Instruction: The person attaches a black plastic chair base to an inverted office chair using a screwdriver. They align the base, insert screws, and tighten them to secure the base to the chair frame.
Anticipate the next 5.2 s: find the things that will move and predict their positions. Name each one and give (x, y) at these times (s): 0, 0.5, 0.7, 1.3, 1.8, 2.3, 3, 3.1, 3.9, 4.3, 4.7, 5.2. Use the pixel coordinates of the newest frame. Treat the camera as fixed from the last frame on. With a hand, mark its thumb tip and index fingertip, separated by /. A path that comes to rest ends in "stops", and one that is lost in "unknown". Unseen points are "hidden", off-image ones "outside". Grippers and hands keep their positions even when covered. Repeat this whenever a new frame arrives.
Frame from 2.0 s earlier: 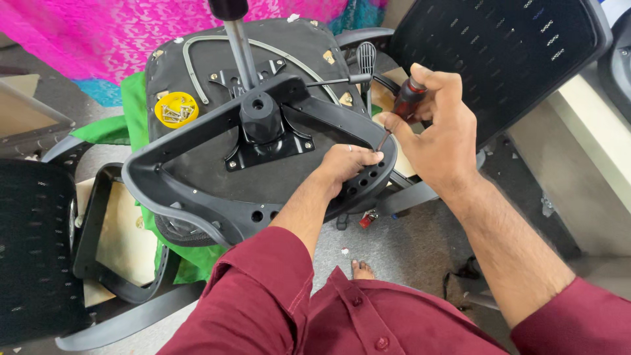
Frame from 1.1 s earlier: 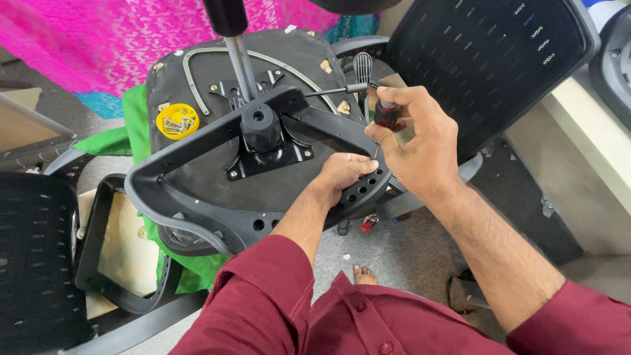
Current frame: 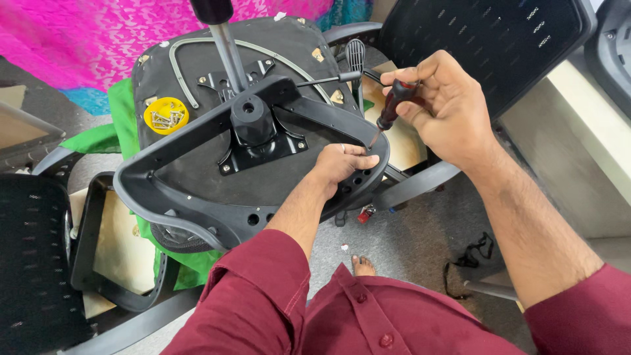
red and black screwdriver: (390, 108) (383, 107) (381, 109) (380, 109) (379, 109) (376, 109) (378, 104) (376, 104) (382, 104) (380, 107) stops
right hand: (399, 104)/(404, 79) (398, 99)/(392, 85) (390, 98)/(384, 78) (388, 104)/(393, 87) (392, 99)/(386, 80) (389, 101)/(386, 83) (375, 105)/(381, 77) (377, 99)/(379, 79) (392, 95)/(387, 67) (376, 95)/(387, 74) (371, 100)/(375, 70) (385, 93)/(375, 65)

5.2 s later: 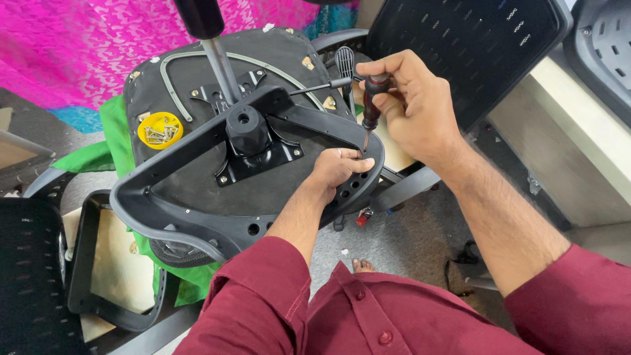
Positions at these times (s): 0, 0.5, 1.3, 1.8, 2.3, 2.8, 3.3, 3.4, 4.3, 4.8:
red and black screwdriver: (372, 109) (375, 108) (377, 107) (384, 107) (388, 104) (401, 97) (411, 96) (410, 95) (385, 104) (276, 161)
left hand: (372, 164)/(372, 160) (373, 163)/(373, 160) (374, 163)/(373, 159) (376, 164)/(375, 160) (377, 164)/(372, 155) (375, 160)/(363, 149) (374, 150)/(371, 149) (373, 149)/(371, 150) (343, 154)/(347, 159) (213, 162)/(205, 154)
right hand: (379, 97)/(368, 71) (383, 95)/(374, 68) (372, 108)/(378, 71) (389, 99)/(387, 64) (385, 105)/(391, 60) (397, 99)/(410, 50) (407, 97)/(426, 50) (406, 97)/(422, 50) (383, 108)/(396, 63) (277, 166)/(274, 130)

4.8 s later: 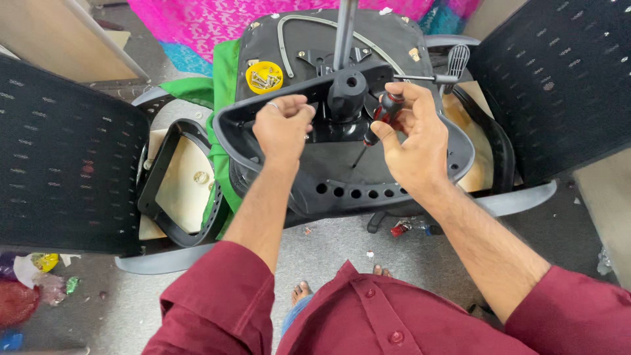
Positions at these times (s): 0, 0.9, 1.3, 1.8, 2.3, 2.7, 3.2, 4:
red and black screwdriver: (380, 120) (374, 125) (377, 125) (441, 123) (421, 138) (415, 140) (411, 139) (403, 147)
left hand: (311, 109)/(305, 100) (255, 53)/(254, 46) (307, 100)/(309, 94) (389, 209)/(371, 178) (394, 212)/(383, 181) stops
right hand: (376, 127)/(393, 90) (377, 128)/(397, 101) (378, 132)/(400, 101) (438, 127)/(476, 96) (416, 145)/(445, 108) (399, 152)/(430, 111) (390, 145)/(420, 111) (407, 149)/(408, 121)

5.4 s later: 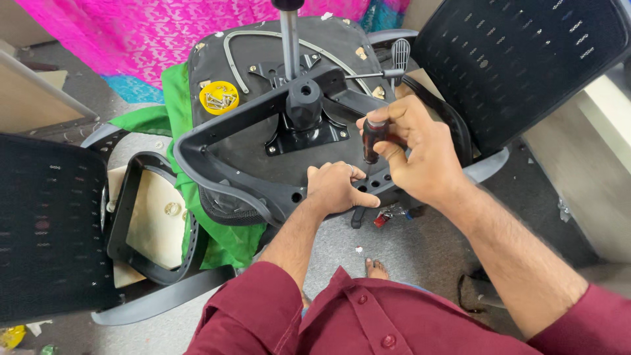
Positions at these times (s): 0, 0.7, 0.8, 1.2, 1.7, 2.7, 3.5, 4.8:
red and black screwdriver: (372, 143) (383, 137) (383, 136) (378, 136) (375, 134) (377, 134) (370, 140) (380, 139)
right hand: (378, 145)/(378, 116) (383, 149)/(396, 115) (380, 139)/(392, 111) (375, 138)/(386, 111) (374, 131)/(383, 108) (372, 130)/(379, 109) (374, 137)/(364, 110) (371, 136)/(376, 108)

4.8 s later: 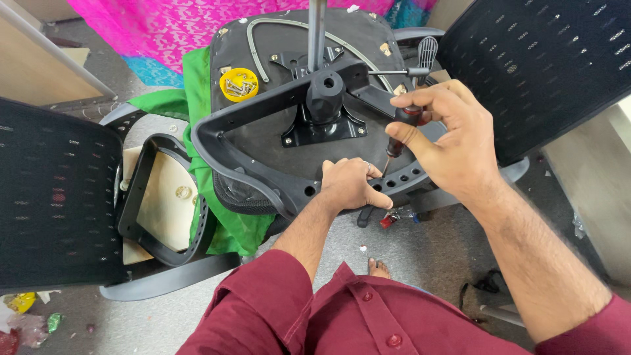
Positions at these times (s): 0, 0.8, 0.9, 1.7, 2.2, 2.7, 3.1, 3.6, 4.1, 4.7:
red and black screwdriver: (401, 132) (398, 132) (400, 131) (398, 133) (400, 134) (395, 135) (399, 130) (406, 128) (410, 127) (423, 121)
left hand: (387, 213)/(375, 178) (388, 212)/(375, 178) (388, 212)/(375, 178) (387, 212)/(374, 178) (388, 211)/(375, 177) (387, 210)/(375, 177) (388, 210)/(376, 177) (388, 208)/(374, 176) (390, 208)/(375, 176) (387, 180)/(381, 175)
right hand: (393, 129)/(400, 100) (403, 127)/(398, 96) (393, 135)/(399, 99) (393, 133)/(393, 103) (390, 135)/(397, 101) (384, 138)/(390, 101) (396, 130)/(401, 91) (405, 129)/(415, 97) (404, 133)/(422, 93) (417, 120)/(441, 82)

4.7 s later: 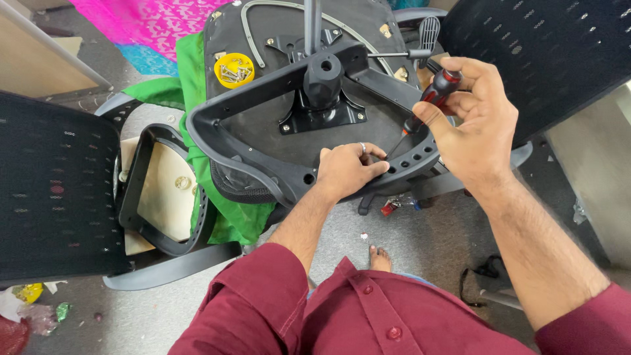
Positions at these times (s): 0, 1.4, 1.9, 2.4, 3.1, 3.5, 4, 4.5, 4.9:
red and black screwdriver: (426, 106) (419, 111) (418, 111) (418, 111) (410, 116) (350, 118) (337, 126) (335, 122) (336, 121)
left hand: (388, 169)/(382, 163) (384, 165)/(381, 165) (379, 161)/(379, 163) (381, 161)/(379, 163) (355, 140)/(359, 145) (268, 88)/(279, 106) (228, 48)/(226, 45) (219, 45)/(224, 40) (263, 79)/(265, 73)
right hand: (419, 106)/(446, 64) (409, 111)/(445, 77) (409, 111)/(444, 79) (409, 112)/(445, 80) (401, 113)/(432, 79) (340, 123)/(364, 89) (328, 131)/(348, 104) (325, 130)/(345, 104) (326, 123)/(351, 91)

